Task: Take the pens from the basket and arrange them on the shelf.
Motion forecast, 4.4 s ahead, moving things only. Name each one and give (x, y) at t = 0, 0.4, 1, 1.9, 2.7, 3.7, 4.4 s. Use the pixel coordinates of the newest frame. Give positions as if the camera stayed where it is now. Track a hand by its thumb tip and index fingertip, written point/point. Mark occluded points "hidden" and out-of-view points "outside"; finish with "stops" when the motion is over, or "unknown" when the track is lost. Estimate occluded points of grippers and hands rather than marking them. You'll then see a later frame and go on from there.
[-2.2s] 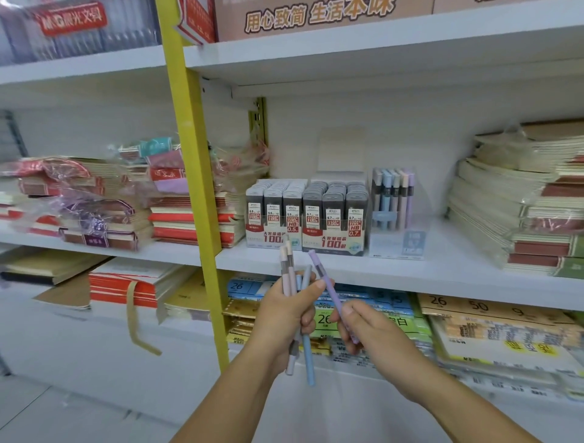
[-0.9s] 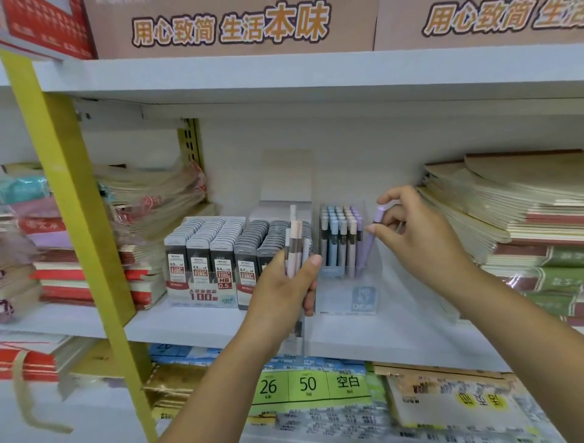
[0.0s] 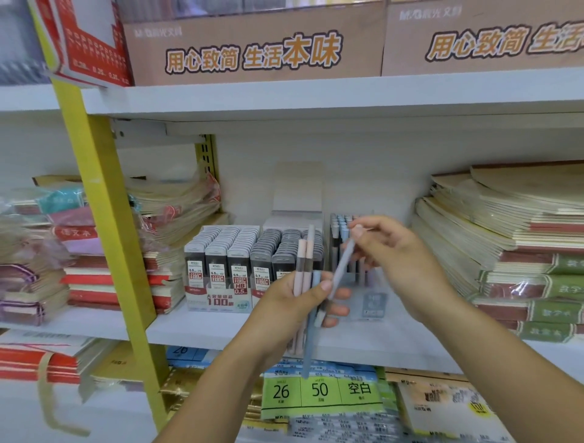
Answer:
light grey pen: (336, 278) (351, 269) (369, 221) (352, 259) hidden hidden hidden
light blue pen: (310, 324) (270, 332) (294, 316) (301, 307) (342, 285) (347, 253) hidden
pale pink pen: hidden hidden hidden (293, 289) (315, 301) (299, 295) (316, 288)
grey pen: hidden hidden (285, 265) (286, 266) (312, 281) (293, 277) (311, 272)
white pen: hidden hidden hidden hidden (302, 301) (287, 298) (301, 291)
pale pink pen: (298, 292) (280, 281) (279, 290) (279, 289) (296, 301) (282, 300) (292, 291)
left hand: (329, 283)/(334, 279) (305, 283)/(309, 287) (298, 273)/(310, 267) (306, 273)/(311, 269) (328, 288)/(343, 284) (303, 286)/(318, 278) (326, 280)/(339, 271)
right hand: (352, 229)/(347, 225) (354, 270)/(345, 259) (367, 213)/(378, 174) (350, 248)/(351, 228) (367, 228)/(363, 232) (344, 239)/(342, 227) (326, 250)/(317, 231)

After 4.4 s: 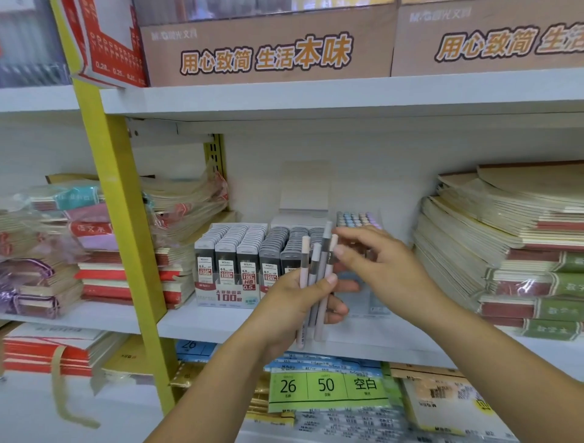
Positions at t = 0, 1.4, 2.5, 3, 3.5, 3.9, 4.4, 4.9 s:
pale pink pen: (327, 285) (373, 257) hidden hidden hidden hidden hidden hidden
grey pen: (321, 269) (335, 265) (346, 244) (342, 245) (343, 245) (343, 247) hidden hidden
white pen: (312, 288) (318, 287) (300, 277) (301, 276) (301, 274) (301, 276) (358, 251) (373, 254)
pale pink pen: (303, 288) (312, 285) (295, 278) (294, 276) (293, 274) (295, 276) (317, 280) (309, 279)
left hand: (337, 277)/(349, 269) (335, 270)/(351, 273) (308, 268)/(321, 276) (308, 266)/(323, 269) (304, 264)/(321, 267) (305, 271)/(324, 270) (328, 273)/(344, 273) (318, 275)/(333, 280)
right hand: (337, 248)/(328, 230) (372, 239)/(370, 227) (344, 238)/(346, 221) (341, 236)/(342, 219) (340, 234)/(343, 219) (345, 244)/(348, 231) (378, 218)/(373, 216) (373, 233)/(371, 230)

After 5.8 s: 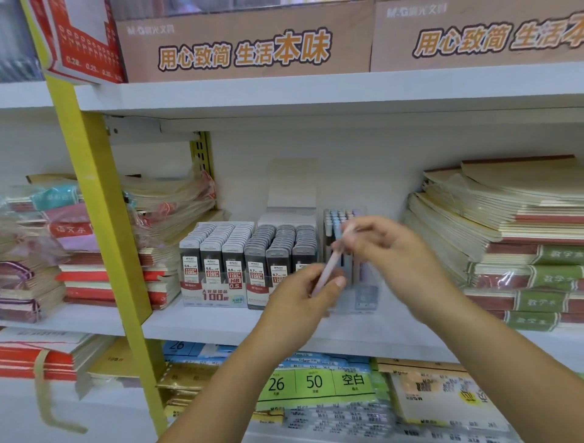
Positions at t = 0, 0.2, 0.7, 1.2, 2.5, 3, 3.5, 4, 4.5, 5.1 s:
pale pink pen: (333, 260) (389, 219) (364, 250) (365, 250) hidden hidden hidden hidden hidden hidden
purple pen: hidden hidden hidden hidden outside outside outside (319, 407) (405, 260) (373, 244)
purple pen: hidden hidden hidden hidden outside outside outside (313, 400) (315, 297) (322, 260)
grey pen: hidden hidden hidden hidden outside outside outside (316, 379) (312, 284) (317, 246)
left hand: (340, 275)/(345, 277) (333, 274)/(318, 234) (322, 290)/(319, 257) (323, 290)/(318, 259) outside outside outside (303, 409)/(313, 434) (305, 313)/(318, 335) (313, 272)/(320, 296)
right hand: (348, 232)/(341, 227) (409, 188)/(408, 188) (365, 229)/(368, 228) (365, 227)/(367, 224) outside outside outside (332, 380)/(331, 357) (432, 234)/(436, 229) (367, 232)/(373, 223)

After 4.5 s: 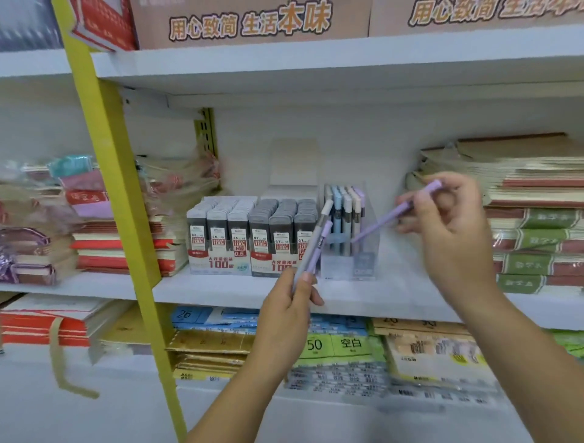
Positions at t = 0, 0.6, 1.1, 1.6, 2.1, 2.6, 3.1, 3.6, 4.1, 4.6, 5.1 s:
purple pen: (397, 211) (369, 208) (364, 215) hidden hidden hidden hidden hidden hidden hidden hidden
purple pen: (315, 256) (321, 225) (319, 227) (332, 221) (366, 211) (366, 224) hidden hidden hidden hidden hidden
grey pen: (312, 245) (317, 213) (315, 218) (328, 214) (327, 225) (324, 227) (355, 194) (326, 211) (330, 219) hidden hidden
left hand: (305, 270)/(318, 289) (313, 235)/(319, 257) (312, 238)/(324, 254) (324, 235)/(339, 247) (319, 244)/(332, 246) (318, 245)/(332, 250) (330, 242)/(321, 224) (323, 252)/(298, 210) (326, 252)/(299, 210) (291, 228)/(283, 202) (260, 212)/(252, 194)
right hand: (422, 189)/(424, 182) (364, 197)/(369, 189) (357, 205)/(370, 198) (340, 200)/(339, 187) (366, 192)/(367, 182) (365, 210)/(366, 203) (362, 167)/(375, 147) (320, 198)/(327, 185) (324, 206)/(333, 198) (321, 244)/(337, 195) (287, 220)/(299, 182)

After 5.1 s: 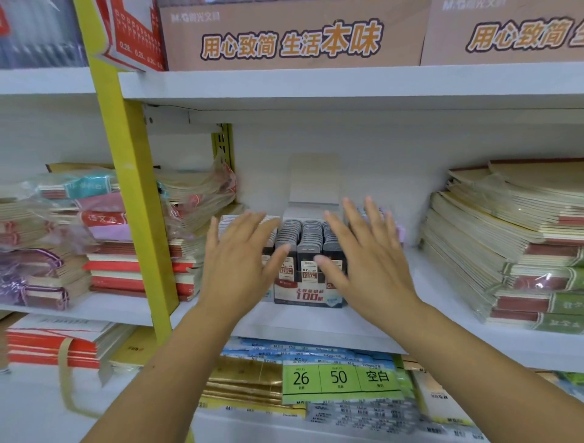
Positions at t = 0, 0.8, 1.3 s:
left hand: (287, 243)/(276, 220) (278, 257)/(276, 226) (286, 264)/(280, 221)
right hand: (317, 253)/(328, 211) (310, 247)/(313, 215) (326, 257)/(324, 225)

